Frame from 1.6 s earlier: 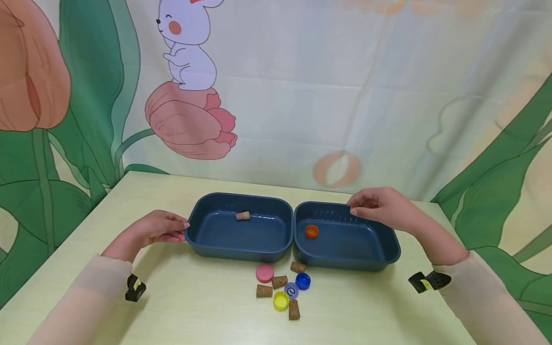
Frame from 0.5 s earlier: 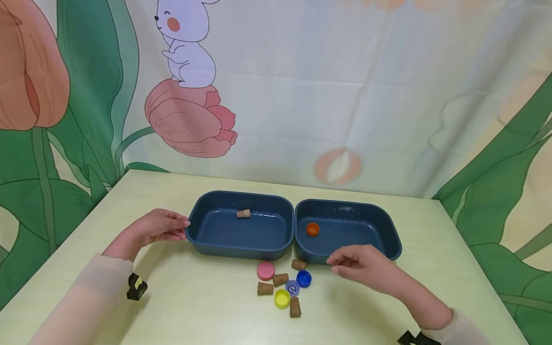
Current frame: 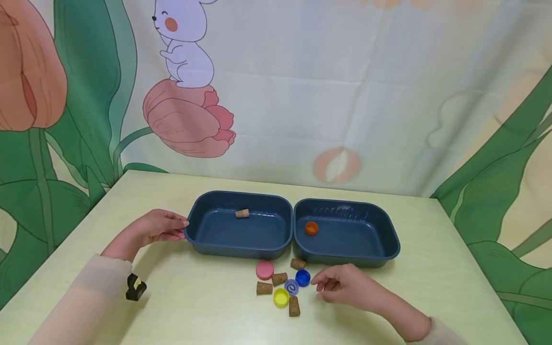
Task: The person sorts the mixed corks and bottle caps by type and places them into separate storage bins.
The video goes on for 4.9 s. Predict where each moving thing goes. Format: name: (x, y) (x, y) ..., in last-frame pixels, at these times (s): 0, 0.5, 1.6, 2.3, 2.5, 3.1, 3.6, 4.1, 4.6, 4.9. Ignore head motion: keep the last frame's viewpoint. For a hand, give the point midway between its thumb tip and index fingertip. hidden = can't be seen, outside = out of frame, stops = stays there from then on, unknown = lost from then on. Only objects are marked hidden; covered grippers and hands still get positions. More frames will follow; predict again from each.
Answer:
brown cork: (294, 307) (294, 307) (294, 307) (303, 291) (304, 282) (301, 251) (296, 231) (289, 213) (281, 205) (275, 199)
right hand: (304, 278) (291, 290) (287, 291) (295, 278) (296, 270) (295, 242) (290, 225) (284, 207) (276, 201) (271, 195)

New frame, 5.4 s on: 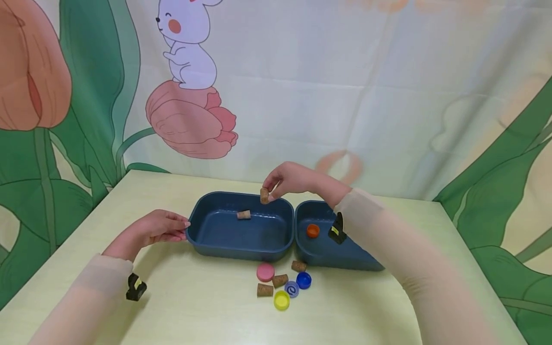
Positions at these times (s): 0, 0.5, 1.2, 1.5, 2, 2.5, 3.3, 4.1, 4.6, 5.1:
brown cork: (265, 196) (255, 196) (247, 203) (245, 206) (248, 213) (250, 219) (252, 227) stops
right hand: (262, 192) (253, 192) (245, 199) (243, 202) (246, 206) (247, 213) (247, 222) (249, 219) (253, 209) (258, 192)

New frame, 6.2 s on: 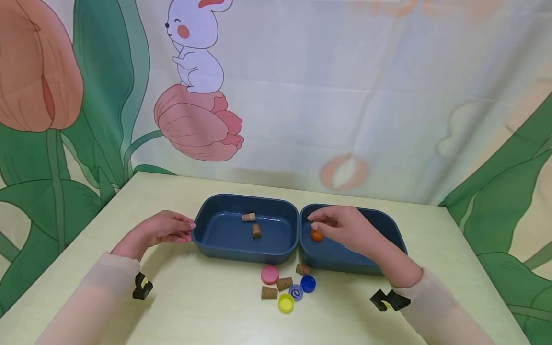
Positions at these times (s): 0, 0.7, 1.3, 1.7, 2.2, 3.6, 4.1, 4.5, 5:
dark blue bottle cap: (308, 284) (308, 284) (308, 284) (308, 284) (308, 284) (310, 284) (319, 283) (329, 282) (340, 286)
right hand: (302, 219) (314, 253) (312, 264) (309, 267) (303, 273) (302, 275) (310, 275) (319, 274) (329, 277)

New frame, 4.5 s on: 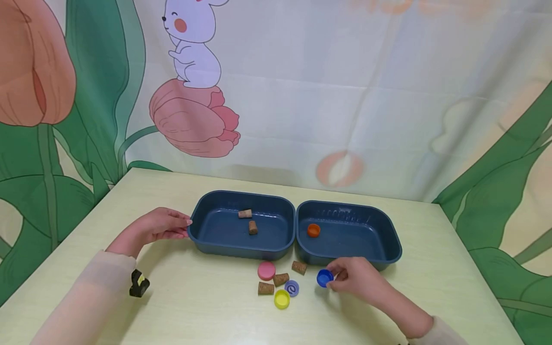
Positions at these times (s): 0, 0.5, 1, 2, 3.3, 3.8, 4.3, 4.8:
dark blue bottle cap: (325, 278) (336, 282) (352, 271) (363, 233) (359, 198) (352, 197) (345, 202) (341, 208)
right hand: (315, 270) (325, 273) (339, 262) (350, 227) (346, 196) (340, 194) (333, 198) (330, 203)

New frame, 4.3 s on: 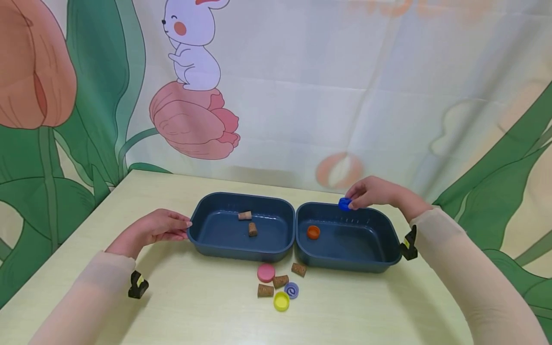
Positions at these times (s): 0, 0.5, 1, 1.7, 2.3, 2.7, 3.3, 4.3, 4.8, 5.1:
dark blue bottle cap: (345, 204) (341, 210) (338, 215) (333, 223) (333, 229) (331, 231) stops
right hand: (333, 200) (330, 205) (327, 210) (323, 217) (323, 221) (321, 223) (321, 225) (324, 221) (328, 195) (328, 202)

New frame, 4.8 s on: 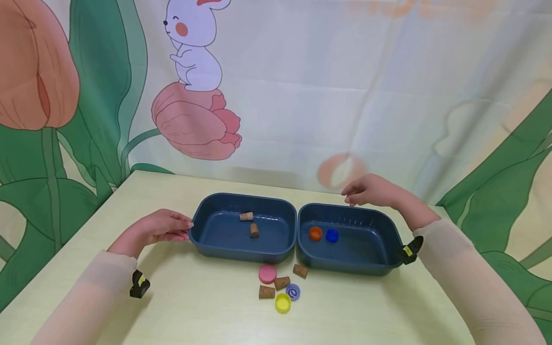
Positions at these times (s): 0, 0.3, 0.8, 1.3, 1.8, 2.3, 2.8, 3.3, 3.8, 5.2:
brown cork: (300, 271) (300, 271) (300, 271) (300, 271) (300, 271) (300, 271) (300, 270) (300, 272) (303, 276) (321, 240)
right hand: (330, 195) (330, 203) (326, 226) (310, 256) (301, 266) (300, 263) (298, 265) (299, 266) (300, 267) (313, 235)

